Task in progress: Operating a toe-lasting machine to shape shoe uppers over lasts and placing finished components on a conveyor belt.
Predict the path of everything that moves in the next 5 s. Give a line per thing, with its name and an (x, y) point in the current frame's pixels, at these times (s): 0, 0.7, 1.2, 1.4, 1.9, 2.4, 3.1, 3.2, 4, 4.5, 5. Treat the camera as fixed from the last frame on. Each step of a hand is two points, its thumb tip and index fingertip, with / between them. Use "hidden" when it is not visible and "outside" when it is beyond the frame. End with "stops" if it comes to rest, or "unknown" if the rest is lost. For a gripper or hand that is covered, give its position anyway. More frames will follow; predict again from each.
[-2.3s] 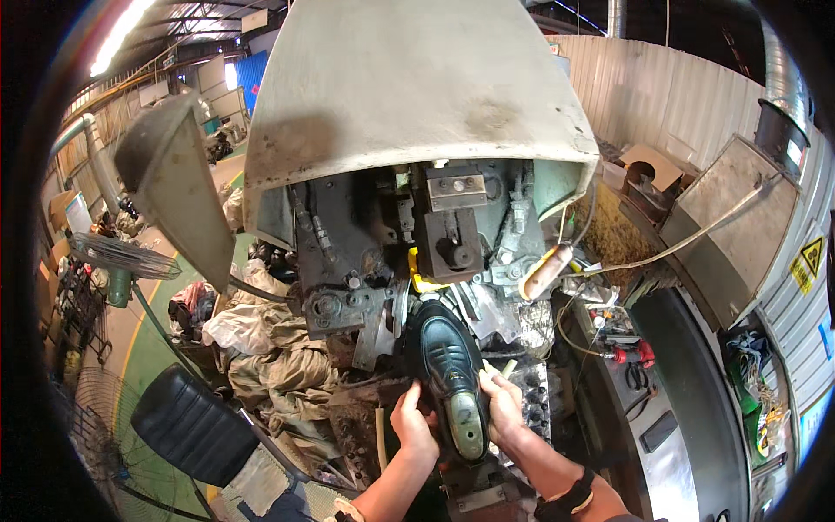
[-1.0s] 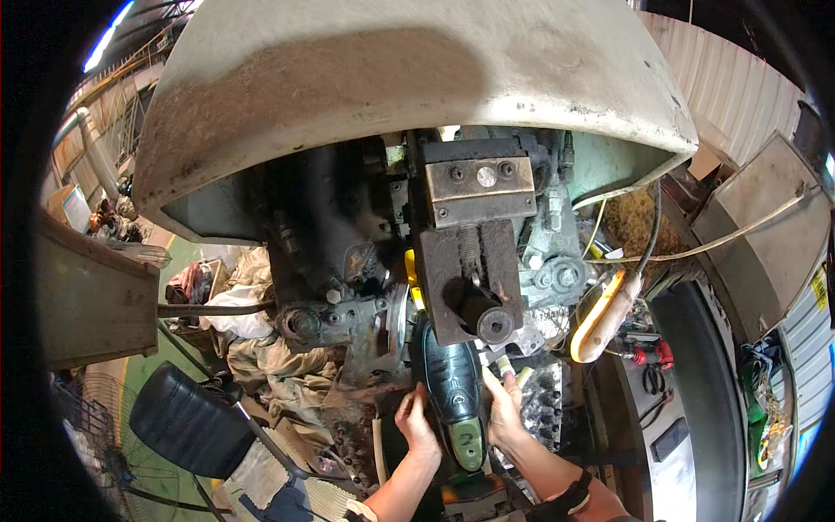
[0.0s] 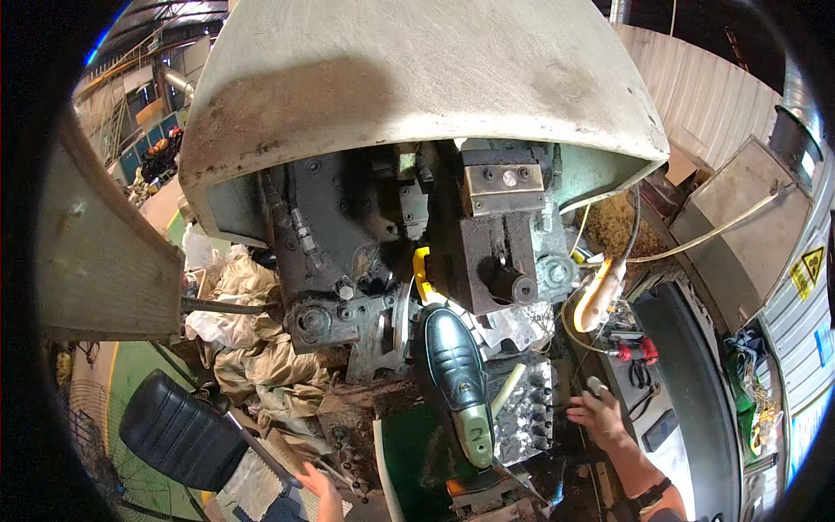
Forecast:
black loafer on green last: (457, 378) (457, 378) (457, 378) (449, 370) (450, 382) (451, 385) (466, 410) (466, 410) (466, 410) (461, 394) (514, 482)
left hand: (305, 463)/(302, 467) (346, 453)/(338, 448) (445, 419)/(406, 388) (493, 416)/(427, 382) (479, 419)/(424, 384) (476, 417)/(419, 384) (446, 389)/(441, 387) (441, 389)/(435, 388) (440, 392)/(436, 384) (414, 430)/(415, 422) (513, 475)/(497, 426)
right hand: (584, 394)/(587, 383) (590, 405)/(590, 392) (523, 409)/(529, 401) (509, 422)/(520, 406) (509, 423)/(517, 401) (509, 422)/(513, 411) (518, 418)/(518, 406) (519, 417)/(519, 408) (529, 418)/(535, 414) (447, 440)/(501, 370) outside/(567, 468)

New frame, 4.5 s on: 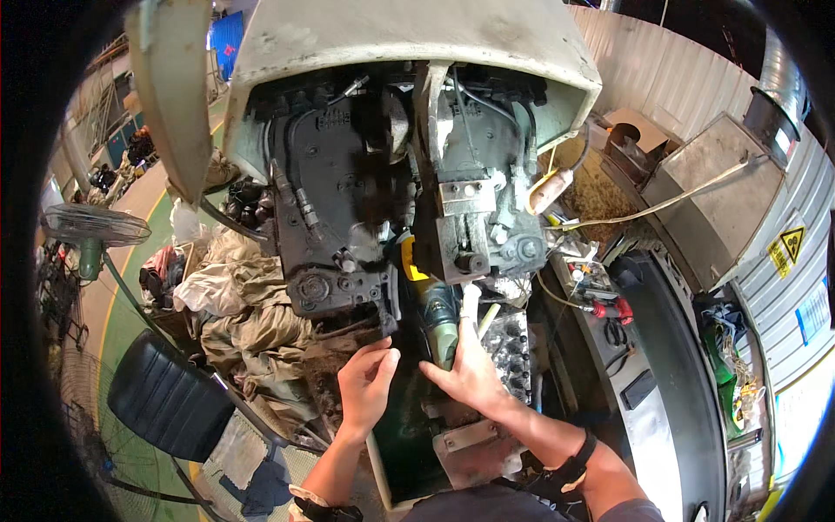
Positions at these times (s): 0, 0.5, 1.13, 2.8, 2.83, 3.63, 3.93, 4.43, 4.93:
black loafer on green last: (438, 317) (488, 397) (586, 408) (693, 501) stops
black leather shoe upper: (631, 266) (631, 266) (631, 266) (647, 277) (650, 284) (702, 395) (699, 431) (697, 469) (688, 454)
green shoe last: hidden hidden hidden hidden hidden hidden (646, 305) (665, 442) (642, 480)
left hand: (394, 355)/(395, 349) (484, 376)/(468, 329) (592, 334)/(596, 342) (620, 295)/(628, 281) (621, 293)/(627, 283) (633, 310)/(635, 298) (627, 310)/(638, 293) (640, 474)/(646, 483) (671, 431)/(666, 435)
right hand: (425, 367)/(476, 297) (503, 464)/(541, 392) (588, 479)/(656, 432) (669, 428)/(665, 426) (669, 423)/(666, 420) (681, 425)/(674, 429) (677, 461)/(666, 462) (673, 511)/(668, 500) (634, 489)/(653, 477)

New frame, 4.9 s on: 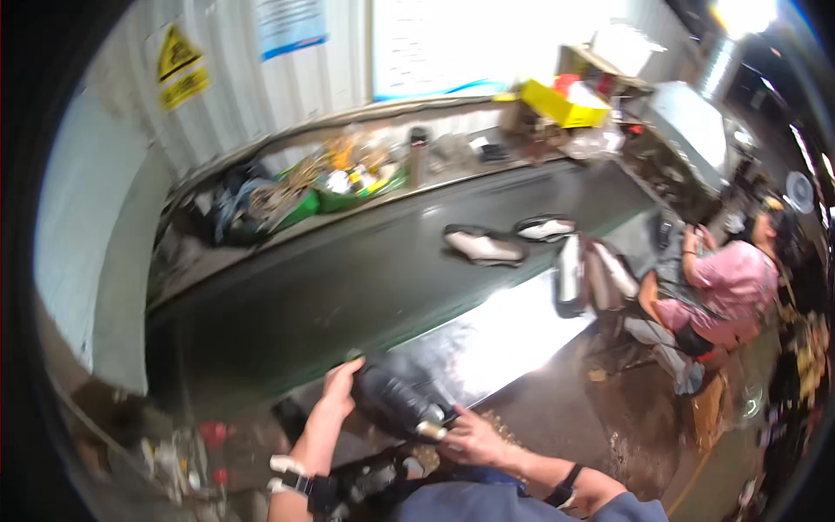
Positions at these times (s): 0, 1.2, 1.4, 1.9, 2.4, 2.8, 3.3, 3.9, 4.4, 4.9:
black leather shoe upper: (398, 395) (400, 407) (393, 415) outside hidden hidden hidden hidden hidden hidden
green shoe last: (431, 425) (435, 427) (431, 468) outside hidden hidden hidden hidden hidden hidden
left hand: (359, 358)/(365, 360) (350, 385)/(344, 388) (343, 404)/(337, 402) (289, 485)/(286, 488) unknown
right hand: (443, 445)/(428, 428) (438, 451)/(432, 412) (440, 463)/(431, 422) (362, 499)/(340, 461) outside unknown

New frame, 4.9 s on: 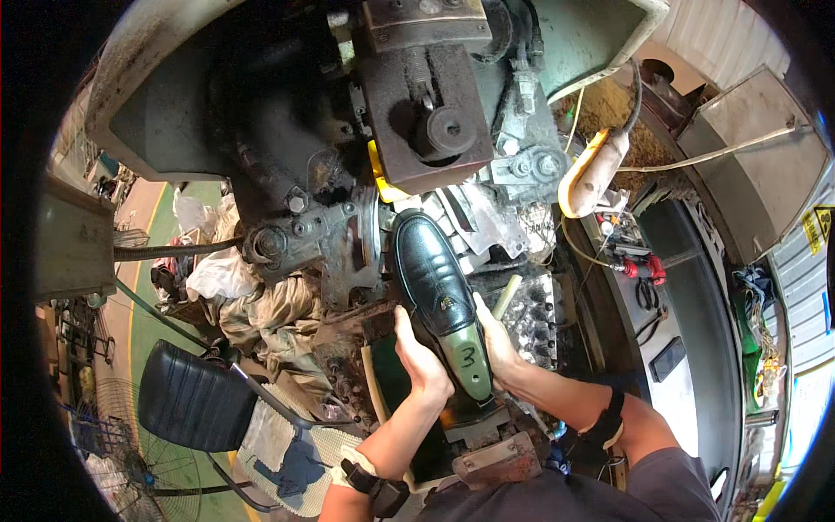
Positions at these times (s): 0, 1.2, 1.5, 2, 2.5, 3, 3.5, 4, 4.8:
black leather shoe upper: (432, 277) (429, 280) (429, 280) (440, 308) (428, 304) (454, 325) stops
left hand: (398, 306)/(430, 291) (342, 401)/(348, 404) (369, 357)/(352, 342) (487, 323)/(430, 291) (496, 324)/(438, 293) (431, 396)/(410, 373) outside (439, 511)/(434, 500) (437, 507)/(433, 498)
right hand: (477, 296)/(447, 303) (556, 315)/(570, 305) (574, 310)/(572, 293) (529, 329)/(530, 312) (602, 346)/(600, 326) (573, 354)/(578, 321) (588, 441)/(586, 425) (575, 476)/(576, 459) (557, 397)/(564, 363)

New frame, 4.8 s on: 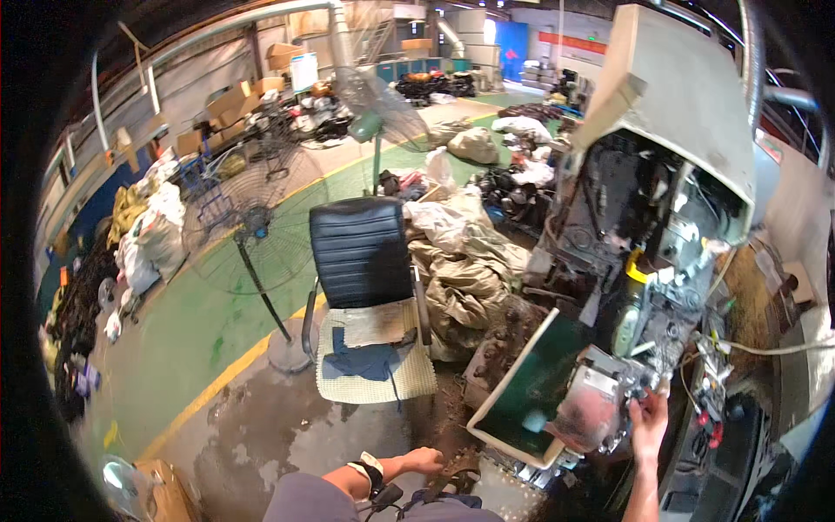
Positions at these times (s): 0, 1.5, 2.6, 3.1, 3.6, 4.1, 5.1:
black leather shoe upper: (630, 303) (584, 407) (583, 516) outside outside (584, 500) hidden
green shoe last: (625, 331) (577, 467) hidden (601, 516) (591, 510) outside outside
left hand: (440, 467)/(440, 462) (582, 371)/(585, 373) outside/(617, 512) outside outside (622, 442)/(617, 445) (612, 499)/(613, 491)
right hand: (634, 404)/(650, 387) (555, 482)/(608, 456) (613, 510)/(587, 490) (633, 511)/(617, 501) (620, 513)/(612, 495) outside unknown

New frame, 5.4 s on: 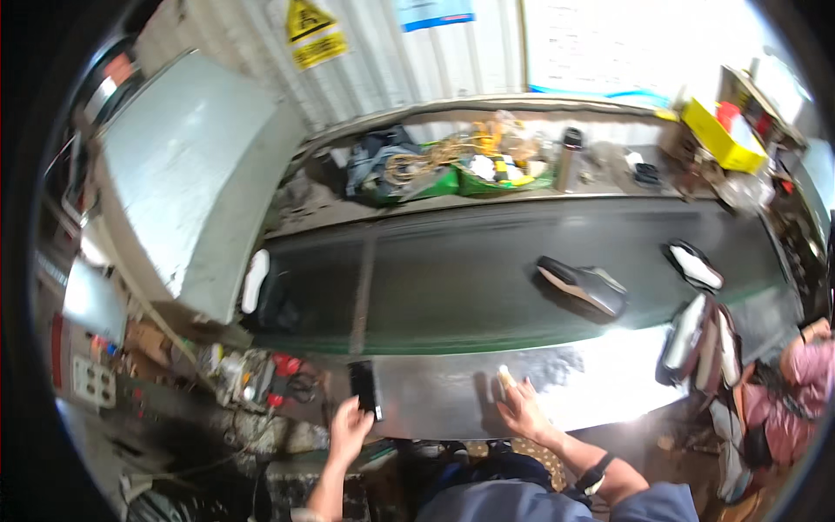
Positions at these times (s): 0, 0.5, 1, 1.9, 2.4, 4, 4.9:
black leather shoe upper: (278, 300) (268, 317) (383, 340) (507, 343) (458, 401) (407, 460) outside
green shoe last: (256, 281) hidden hidden (407, 365) (484, 433) (442, 512) outside
left hand: (371, 417)/(361, 402) (282, 342)/(275, 331) (288, 305)/(279, 297) (442, 412)/(452, 403) (423, 359)/(432, 362) (338, 450)/(327, 447) outside
right hand: (506, 408)/(502, 383) (437, 363)/(443, 338) (408, 329)/(419, 325) (550, 369)/(529, 365) (490, 463)/(484, 438) (399, 466)/(405, 444) outside

